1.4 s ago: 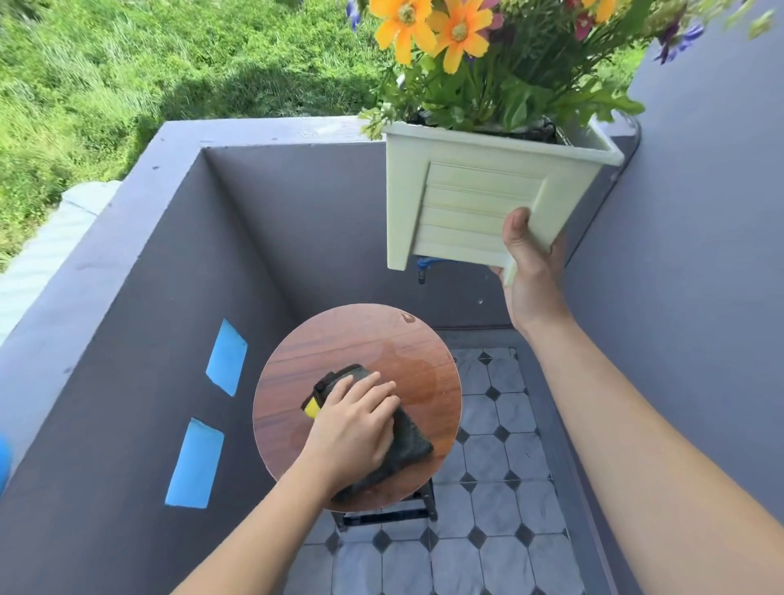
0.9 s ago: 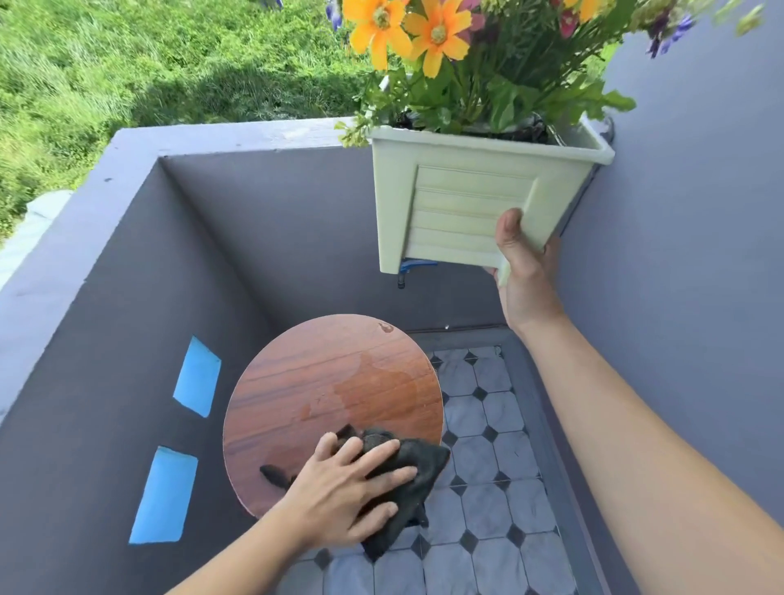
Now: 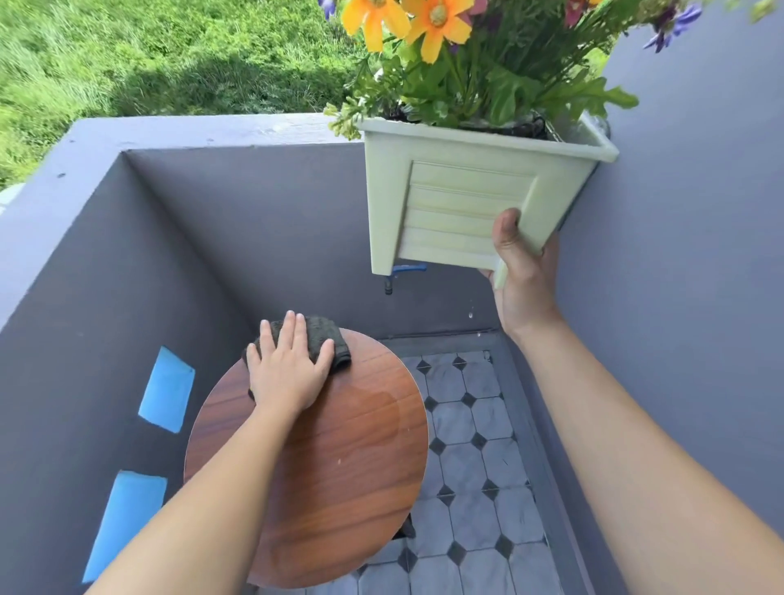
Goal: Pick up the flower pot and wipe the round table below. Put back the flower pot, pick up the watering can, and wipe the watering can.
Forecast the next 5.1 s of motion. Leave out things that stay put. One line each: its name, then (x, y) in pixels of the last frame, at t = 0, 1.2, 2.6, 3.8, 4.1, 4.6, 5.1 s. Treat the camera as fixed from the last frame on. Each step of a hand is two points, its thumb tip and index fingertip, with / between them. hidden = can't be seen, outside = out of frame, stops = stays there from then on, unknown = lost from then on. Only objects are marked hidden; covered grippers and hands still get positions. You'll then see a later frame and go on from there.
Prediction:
white flower pot with colorful flowers: (475, 166) (487, 181) (311, 327) (296, 433) (292, 444) stops
black and yellow cloth: (304, 347) (360, 508) (176, 504) (191, 527) (188, 527) (140, 591) outside
left hand: (322, 344)/(292, 318) (414, 501)/(395, 478) (139, 470)/(121, 462) (198, 477)/(191, 460) (197, 482)/(188, 464) (157, 564)/(120, 534) unknown
right hand: (492, 207)/(500, 189) (517, 232)/(510, 202) (339, 382)/(350, 349) (330, 462)/(341, 444) (330, 483)/(342, 463) (349, 555)/(366, 541) outside

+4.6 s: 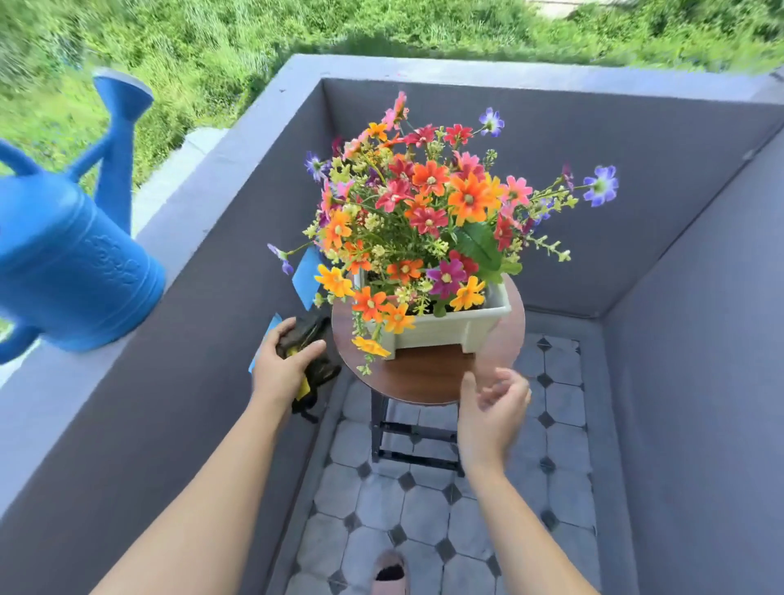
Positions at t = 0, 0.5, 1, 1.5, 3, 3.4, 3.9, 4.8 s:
black and yellow cloth: (307, 359) (99, 483) outside outside outside outside hidden outside
blue watering can: (71, 264) (71, 264) (71, 264) (71, 264) (113, 286) (87, 276) (63, 338) (659, 449)
left hand: (322, 344)/(300, 322) (125, 471)/(102, 393) outside outside outside outside unknown
right hand: (452, 387)/(468, 381) (123, 420)/(119, 444) outside/(11, 404) outside/(57, 333) outside/(28, 140) outside unknown

